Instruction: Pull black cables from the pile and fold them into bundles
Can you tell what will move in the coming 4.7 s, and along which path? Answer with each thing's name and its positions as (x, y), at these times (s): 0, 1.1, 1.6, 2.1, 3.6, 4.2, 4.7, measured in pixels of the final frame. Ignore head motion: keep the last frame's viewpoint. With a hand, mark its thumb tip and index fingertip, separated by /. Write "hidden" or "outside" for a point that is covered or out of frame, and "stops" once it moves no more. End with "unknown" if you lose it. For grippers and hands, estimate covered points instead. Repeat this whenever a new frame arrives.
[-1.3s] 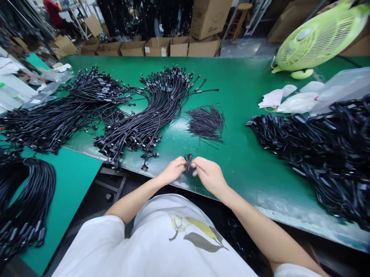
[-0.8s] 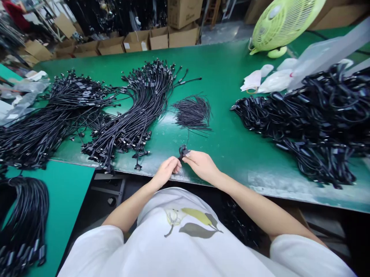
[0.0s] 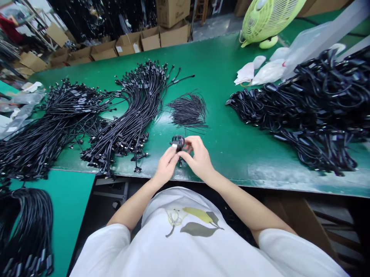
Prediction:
black cable: hidden hidden (145, 144) (106, 126) (153, 133) (169, 149) (177, 161)
left hand: (179, 154)/(184, 146) (138, 149)/(138, 145) (143, 161)/(148, 151) (81, 183)/(92, 193) (133, 139)/(142, 138) (161, 146)/(172, 156) (185, 170)/(179, 178)

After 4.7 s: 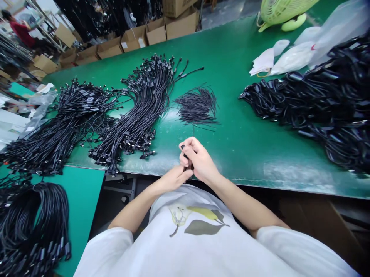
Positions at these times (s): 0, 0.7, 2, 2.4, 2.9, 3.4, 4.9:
black cable: (186, 160) (195, 166) (186, 147) (186, 148) (189, 159) (178, 140) (181, 149)
left hand: (194, 169)/(188, 177) (198, 163)/(201, 167) (186, 152)/(190, 149) (181, 155)/(187, 154) (187, 161)/(185, 166) (175, 133)/(189, 133) (184, 154)/(186, 152)
right hand: (183, 143)/(185, 147) (190, 135)/(193, 139) (191, 157)/(189, 158) (184, 159)/(183, 157) (188, 163)/(191, 164) (181, 140)/(185, 148) (190, 158)/(187, 156)

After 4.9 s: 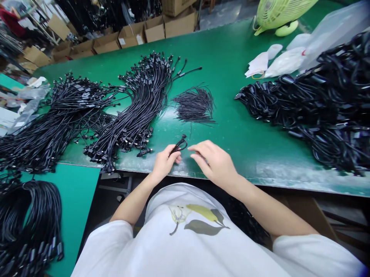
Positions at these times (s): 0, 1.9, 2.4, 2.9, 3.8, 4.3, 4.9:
black cable: hidden hidden hidden (121, 120) (160, 88) (170, 104) (172, 149)
left hand: (181, 152)/(183, 150) (185, 154)/(187, 143) (116, 125)/(114, 121) (115, 126)/(119, 128) (94, 126)/(97, 125) (89, 123)/(90, 126) (167, 157)/(173, 155)

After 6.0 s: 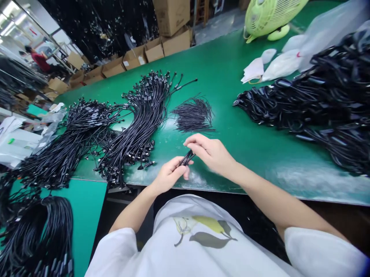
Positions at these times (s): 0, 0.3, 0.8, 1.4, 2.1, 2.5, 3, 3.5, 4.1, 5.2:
black cable: (187, 158) (185, 152) (185, 163) (191, 179) (172, 153) (168, 151) (174, 156) (192, 166) (192, 163) (174, 159)
left hand: (185, 164)/(192, 162) (178, 153)/(186, 161) (188, 166)/(188, 169) (192, 170)/(198, 182) (172, 154)/(177, 155) (169, 153)/(175, 154) (177, 155)/(182, 154) (195, 163)/(199, 167) (192, 168)/(196, 168) (176, 160)/(179, 163)
right hand: (189, 145)/(187, 144) (192, 143)/(192, 151) (188, 153)/(187, 161) (181, 149)/(183, 150) (176, 170)/(176, 163) (174, 167)/(171, 158) (183, 162)/(181, 158) (194, 137)/(190, 150) (192, 171)/(196, 164) (211, 139)/(213, 140)

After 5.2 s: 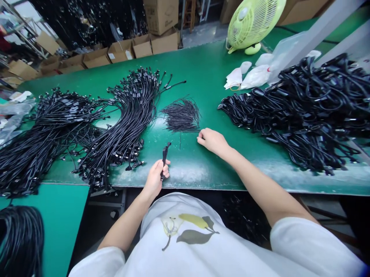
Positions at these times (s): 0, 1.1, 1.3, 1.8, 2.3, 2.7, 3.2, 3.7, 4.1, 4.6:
black cable: (165, 159) (175, 168) (175, 179) (171, 154) (169, 171) (173, 171) (174, 160) (185, 163) (182, 173) (192, 159)
left hand: (166, 160)/(169, 163) (178, 168)/(178, 157) (181, 171)/(185, 164) (167, 151)/(177, 147) (160, 153)/(180, 165) (172, 160)/(183, 165) (177, 164)/(181, 158) (180, 170)/(184, 167) (180, 181)/(182, 180) (184, 169)/(182, 150)
right hand: (198, 139)/(200, 141) (180, 171)/(180, 169) (182, 172)/(183, 171) (173, 155)/(175, 161) (174, 169)/(178, 177) (176, 168)/(181, 176) (180, 172)/(182, 173) (191, 160)/(189, 160) (196, 170)/(189, 169) (191, 166)/(192, 162)

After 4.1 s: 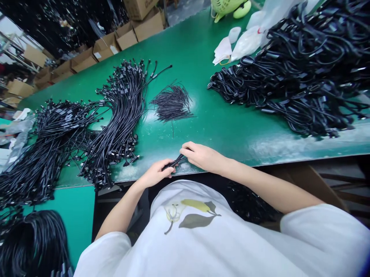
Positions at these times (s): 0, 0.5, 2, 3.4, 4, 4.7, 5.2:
black cable: (176, 161) (183, 145) hidden hidden hidden hidden hidden
black cable: hidden hidden hidden (117, 137) (127, 133) (131, 134) (153, 143)
left hand: (174, 168)/(177, 168) (174, 156)/(171, 138) (97, 144)/(97, 141) (80, 161)/(85, 157) (104, 146)/(108, 143) (102, 146)/(108, 145) (153, 149)/(159, 147)
right hand: (188, 155)/(183, 155) (183, 152)/(185, 148) (214, 128)/(203, 115) (154, 125)/(158, 121) (182, 124)/(179, 121) (189, 114)/(185, 110) (154, 150)/(160, 153)

